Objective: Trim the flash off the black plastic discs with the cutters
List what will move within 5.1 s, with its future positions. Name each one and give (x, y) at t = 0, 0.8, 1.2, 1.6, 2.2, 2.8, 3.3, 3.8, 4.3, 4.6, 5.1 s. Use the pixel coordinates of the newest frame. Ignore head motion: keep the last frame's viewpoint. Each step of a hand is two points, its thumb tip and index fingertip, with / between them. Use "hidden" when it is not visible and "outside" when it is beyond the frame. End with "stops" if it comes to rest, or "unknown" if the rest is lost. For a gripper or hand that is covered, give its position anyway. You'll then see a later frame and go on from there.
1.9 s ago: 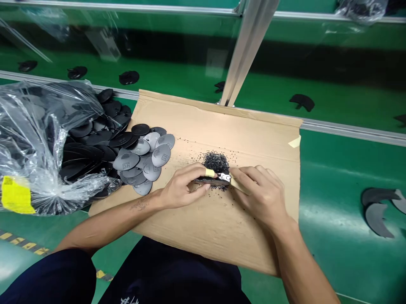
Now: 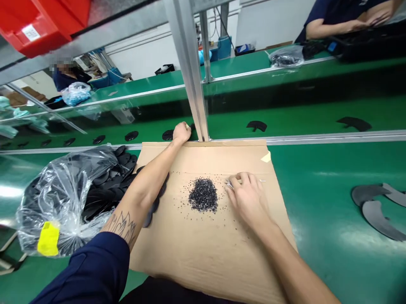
black crescent plastic piece: (189, 131) (211, 189) (206, 195) (203, 200) (201, 201) (200, 201) (200, 201) (200, 199) (197, 202) (198, 204) (198, 205)
black plastic disc: hidden hidden (181, 192) (194, 198) (192, 200) (191, 200) (192, 200) (193, 199) (192, 202) (192, 204) (193, 206)
left hand: (188, 127)/(189, 128) (162, 185)/(157, 177) (183, 186)/(181, 182) (199, 193)/(201, 186) (198, 193)/(200, 187) (198, 194)/(199, 186) (197, 193)/(198, 187) (199, 196)/(198, 183) (200, 205)/(201, 193) (198, 207)/(202, 194) (196, 207)/(200, 198)
right hand: (228, 182)/(229, 180) (207, 190)/(207, 188) (201, 195)/(205, 193) (197, 200)/(203, 200) (195, 200)/(204, 203) (194, 201)/(203, 204) (194, 202)/(203, 204) (198, 200)/(205, 205) (203, 204)/(196, 201) stops

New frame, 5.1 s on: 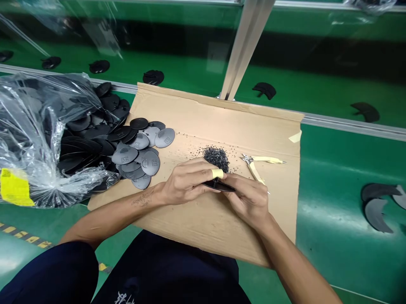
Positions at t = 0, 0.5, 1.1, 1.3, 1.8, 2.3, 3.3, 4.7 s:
yellow-handled cutters: (256, 164) (256, 164) (256, 164) (256, 164) (256, 164) (242, 172) (235, 180) (225, 197)
black crescent plastic piece: (222, 186) (221, 188) (222, 187) (222, 188) (214, 174) (211, 173) (214, 176) (217, 179)
black plastic disc: (213, 183) (212, 186) (212, 185) (212, 186) (203, 172) (203, 171) (206, 173) (212, 178)
left hand: (220, 187)/(227, 177) (219, 188)/(227, 177) (218, 187)/(230, 179) (220, 189)/(226, 183) (218, 177)/(218, 164) (217, 177)/(216, 166) (216, 181)/(216, 171) (209, 172)/(220, 171)
right hand: (222, 184)/(214, 179) (222, 185)/(213, 179) (222, 185)/(213, 181) (221, 186)/(213, 182) (239, 173)/(247, 153) (236, 174)/(233, 157) (227, 183)/(225, 172) (225, 186)/(220, 179)

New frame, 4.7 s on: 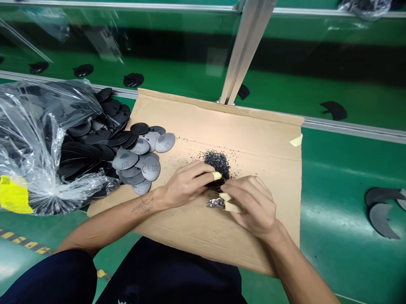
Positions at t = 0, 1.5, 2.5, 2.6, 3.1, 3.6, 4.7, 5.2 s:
yellow-handled cutters: (225, 203) (238, 185) (237, 182) (236, 183) (241, 178) (249, 192) (263, 163) (266, 161)
black crescent plastic piece: (217, 185) (219, 187) (219, 189) (222, 188) (219, 177) (221, 185) (205, 83) (169, 86)
black plastic disc: (212, 184) (209, 183) (210, 185) (213, 186) (209, 176) (213, 184) (201, 81) (166, 86)
black crescent plastic piece: (244, 91) (244, 91) (244, 91) (244, 91) (244, 91) (244, 91) (244, 91) (224, 85)
left hand: (209, 177)/(220, 176) (211, 183)/(222, 176) (206, 181)/(221, 177) (204, 179)/(223, 177) (205, 175)/(219, 168) (206, 181)/(226, 174) (194, 81)/(196, 82) (213, 87)/(208, 83)
right hand: (226, 192)/(220, 186) (236, 178)/(232, 175) (237, 179)/(230, 173) (237, 178)/(230, 172) (241, 175)/(234, 168) (238, 183)/(235, 180) (256, 160)/(258, 152) (259, 164)/(259, 156)

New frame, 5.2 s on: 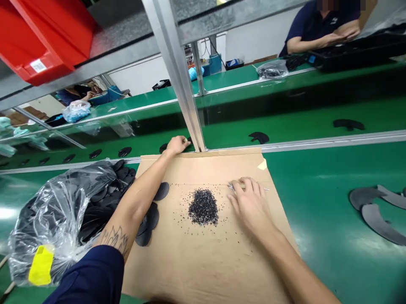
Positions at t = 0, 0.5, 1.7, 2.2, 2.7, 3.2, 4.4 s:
black crescent plastic piece: (188, 144) (182, 153) (206, 213) (205, 213) (204, 213) (202, 223) (200, 225)
black plastic disc: hidden hidden (192, 208) (193, 210) (193, 212) (190, 221) (189, 223)
left hand: (189, 142)/(185, 140) (175, 156)/(175, 158) (197, 207)/(196, 194) (196, 210)/(197, 194) (197, 214)/(197, 205) (196, 225)/(198, 211) (197, 229)/(199, 211)
right hand: (232, 191)/(232, 184) (211, 200)/(209, 179) (199, 212)/(200, 206) (198, 213)/(201, 211) (199, 213)/(200, 215) (203, 220)/(195, 221) (202, 222)/(193, 222)

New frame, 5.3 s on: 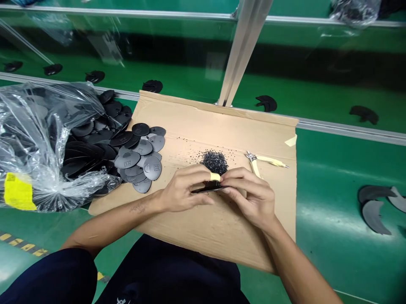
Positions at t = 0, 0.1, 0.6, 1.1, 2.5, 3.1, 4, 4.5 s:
yellow-handled cutters: (259, 161) (259, 161) (259, 161) (259, 161) (233, 181) (238, 175) (234, 181) (232, 185)
black crescent plastic piece: (216, 188) (214, 188) (213, 200) (213, 181) (213, 179) (216, 173) (214, 178) (216, 186)
black plastic disc: (208, 187) (209, 185) (199, 204) (204, 179) (202, 177) (206, 171) (206, 176) (207, 183)
left hand: (214, 194)/(221, 182) (209, 183)/(220, 184) (216, 191)/(212, 193) (217, 185)/(220, 174) (213, 181)/(216, 173) (210, 173)/(212, 164) (211, 180)/(215, 174) (209, 182)/(216, 178)
right hand: (223, 185)/(219, 185) (223, 185)/(219, 186) (220, 191)/(216, 193) (228, 178)/(228, 166) (226, 184)/(223, 172) (226, 179)/(228, 166) (229, 179)/(225, 172) (228, 179)/(225, 173)

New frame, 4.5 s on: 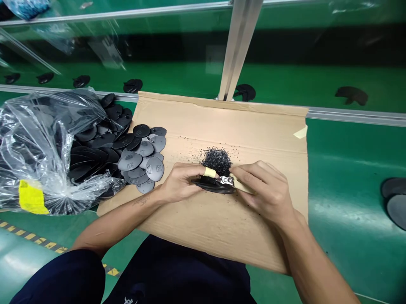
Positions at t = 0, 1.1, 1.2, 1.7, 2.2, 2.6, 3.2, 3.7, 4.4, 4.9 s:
yellow-handled cutters: (236, 183) (235, 175) (239, 172) (251, 159) (252, 158) (253, 162) (257, 160) (262, 158) stops
black crescent plastic piece: (219, 186) (222, 178) (221, 173) (197, 120) (198, 84) (193, 88) (188, 86) (177, 80) stops
black plastic disc: (209, 182) (212, 176) (207, 172) (187, 123) (193, 83) (187, 88) (183, 86) (174, 81) stops
black crescent plastic piece: (245, 91) (245, 91) (245, 91) (245, 91) (245, 91) (245, 91) (211, 59) (235, 175) (241, 169) (237, 171)
black plastic disc: hidden hidden hidden hidden hidden hidden hidden hidden (198, 147) (219, 171)
left hand: (212, 181)/(219, 176) (215, 179)/(215, 174) (215, 174)/(211, 169) (161, 109)/(189, 112) (196, 83)/(191, 79) (196, 84)/(193, 81) (201, 70)/(200, 75) (191, 153)/(186, 152) (194, 142)/(203, 135) (217, 169)/(224, 163)
right hand: (232, 177)/(228, 171) (237, 171)/(229, 165) (237, 169)/(233, 161) (250, 159)/(248, 152) (255, 162)/(249, 156) (252, 164)/(250, 159) (248, 160)/(249, 147) (228, 175)/(222, 169) (236, 163)/(232, 158) (231, 171)/(226, 166)

